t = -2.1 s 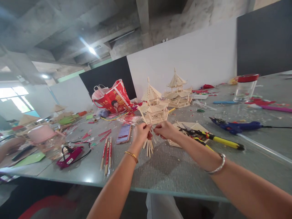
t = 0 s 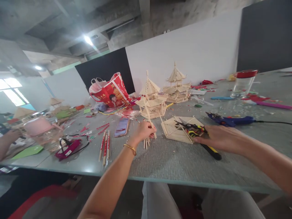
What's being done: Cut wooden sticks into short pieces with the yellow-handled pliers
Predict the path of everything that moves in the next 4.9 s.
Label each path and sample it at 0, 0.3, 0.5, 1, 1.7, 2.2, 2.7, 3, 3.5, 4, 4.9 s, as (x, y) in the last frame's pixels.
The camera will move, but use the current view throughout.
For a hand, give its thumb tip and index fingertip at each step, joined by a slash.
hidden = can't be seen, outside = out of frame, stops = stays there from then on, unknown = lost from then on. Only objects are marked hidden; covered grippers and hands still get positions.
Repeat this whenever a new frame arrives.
yellow-handled pliers: (197, 132) (196, 132) (196, 134) (206, 128) (169, 128) (179, 120) (189, 114) (188, 115) (189, 117) (170, 121) (179, 120)
long wooden stick: (150, 118) (150, 118) (149, 118) (146, 120) (146, 118) (152, 117) (153, 116) (152, 120) (153, 119) (162, 128) (157, 110)
left hand: (155, 130)/(155, 131) (156, 133)/(156, 135) (157, 134)/(157, 136) (158, 128)/(157, 129) (164, 131)/(160, 133) (161, 128)/(158, 130) (159, 132)/(159, 134) (159, 133)/(159, 134) (159, 133)/(158, 134) (167, 142)/(164, 142) (169, 121)/(168, 121)
right hand: (193, 136)/(206, 137) (193, 138)/(205, 141) (194, 139)/(205, 141) (212, 126)/(203, 132) (161, 135)/(165, 133) (167, 125)/(172, 124) (176, 117)/(179, 116) (174, 118)/(178, 118) (173, 120)/(177, 119) (163, 127)/(164, 122) (168, 128)/(171, 129)

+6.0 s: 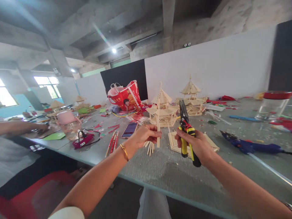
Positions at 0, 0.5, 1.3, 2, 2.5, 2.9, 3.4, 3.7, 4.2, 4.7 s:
yellow-handled pliers: (187, 132) (184, 137) (178, 154) (180, 160) (178, 159) (177, 159) (180, 160) (178, 161) (178, 161) (176, 157)
long wooden stick: (159, 123) (155, 126) (150, 136) (155, 143) (155, 142) (155, 141) (156, 143) (157, 145) (157, 139) (156, 140)
short wooden stick: (157, 137) (151, 142) (142, 152) (145, 158) (147, 154) (149, 152) (151, 148) (151, 152) hidden hidden
left hand: (165, 136)/(160, 135) (157, 140)/(153, 141) (147, 153)/(145, 153) (150, 160)/(146, 159) (147, 157)/(145, 161) (148, 150)/(150, 155) (153, 151)/(153, 154) (156, 154)/(152, 161) (153, 147)/(156, 155) (151, 145)/(150, 149)
right hand: (177, 129)/(178, 138) (175, 137)/(177, 137) (172, 157)/(169, 146) (175, 169)/(175, 169) unknown

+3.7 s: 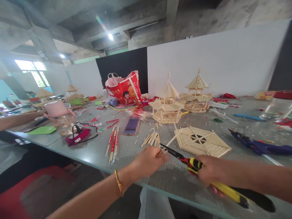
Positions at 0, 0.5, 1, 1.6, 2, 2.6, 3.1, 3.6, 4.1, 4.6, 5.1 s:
yellow-handled pliers: (194, 164) (194, 164) (192, 159) (195, 161) (198, 168) (189, 177) (205, 176) (203, 169) (200, 167) (199, 166) (193, 157)
long wooden stick: (168, 144) (168, 138) (166, 139) (158, 133) (158, 133) (160, 135) (160, 135) (176, 137) (174, 137) (175, 137) (173, 135)
short wooden stick: (161, 152) hidden hidden (152, 136) (152, 138) (155, 139) (153, 139) (163, 143) (162, 143) (164, 143) (164, 139)
left hand: (167, 155)/(162, 163) (164, 147)/(167, 157) (161, 144)/(159, 149) (152, 141)/(153, 149) (152, 143)/(151, 150) (155, 143)/(154, 152) (156, 143)/(155, 152) (167, 146)/(169, 156) (167, 146)/(169, 157) (167, 146)/(168, 157) (165, 143)/(164, 153)
right hand: (205, 186)/(200, 180) (199, 180)/(194, 173) (198, 177)/(195, 175) (196, 171)/(194, 169) (196, 174)/(191, 171) (184, 191)/(184, 166) (199, 179)/(193, 171) (204, 175)/(192, 167) (200, 174)/(188, 165) (200, 172)/(189, 168) (196, 172)/(193, 170)

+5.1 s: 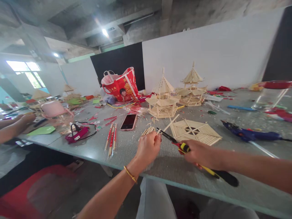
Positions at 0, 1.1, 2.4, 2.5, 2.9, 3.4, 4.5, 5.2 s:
yellow-handled pliers: (184, 147) (184, 152) (183, 160) stops
long wooden stick: (166, 128) (152, 130) (164, 135) hidden hidden hidden (180, 123) (163, 125)
short wooden stick: (158, 133) hidden (155, 134) (137, 127) (139, 135) (147, 126) hidden hidden
short wooden stick: hidden hidden hidden (143, 126) (147, 133) (149, 129) (163, 141) (163, 141)
left hand: (158, 136)/(158, 145) (145, 137)/(146, 145) (159, 131)/(156, 140) (148, 127)/(147, 136) (146, 134)/(148, 142) (150, 129)/(150, 135) (177, 130)/(171, 133) (168, 130)/(165, 132)
right hand: (187, 160)/(184, 159) (185, 164)/(184, 162) (169, 137)/(171, 142) (171, 141)/(173, 147) (177, 138)/(170, 143) (175, 134)/(170, 135) (186, 124)/(183, 117) (184, 128)/(181, 125)

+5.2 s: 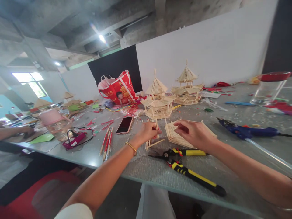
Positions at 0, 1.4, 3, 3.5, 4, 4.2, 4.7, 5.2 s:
yellow-handled pliers: (178, 161) (178, 161) (224, 150) (196, 157) (192, 157) (191, 157) (177, 146) (176, 148)
long wooden stick: (157, 127) (157, 127) (157, 140) (155, 152) (155, 152) (155, 151) (147, 137) (145, 138)
short wooden stick: hidden (155, 130) (157, 144) (153, 154) (153, 155) (152, 155) (145, 137) (142, 138)
left hand: (162, 132)/(160, 134) (159, 129)/(157, 131) (163, 144)/(158, 143) (160, 157)/(155, 156) (158, 157)/(154, 158) (157, 157)/(152, 158) (147, 144)/(144, 149) (143, 142)/(138, 151)
right hand: (177, 129)/(174, 127) (172, 147)/(176, 150) (211, 155)/(206, 149) (185, 163)/(189, 161) (181, 164)/(185, 161) (181, 164)/(185, 162) (177, 156)/(174, 155) (176, 161)/(173, 158)

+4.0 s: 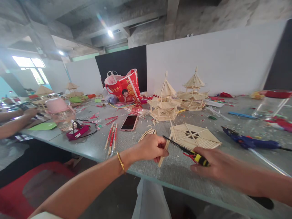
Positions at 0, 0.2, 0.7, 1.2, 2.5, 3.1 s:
yellow-handled pliers: (199, 159) (199, 159) (185, 147) (184, 149) (185, 149) (184, 155)
long wooden stick: (165, 150) (165, 149) (158, 135) (156, 135) (154, 133) (155, 133)
short wooden stick: (163, 153) (162, 153) (155, 135) (153, 135) (150, 130) (150, 130)
left hand: (168, 155)/(164, 155) (167, 155)/(162, 156) (157, 142)/(154, 146) (154, 139)/(149, 147) (152, 134)/(152, 142) (152, 133)/(153, 141)
right hand: (191, 164)/(192, 162) (191, 164)/(193, 163) (186, 156)/(183, 155) (186, 160)/(183, 157) (184, 162)/(180, 158) (185, 170)/(177, 166)

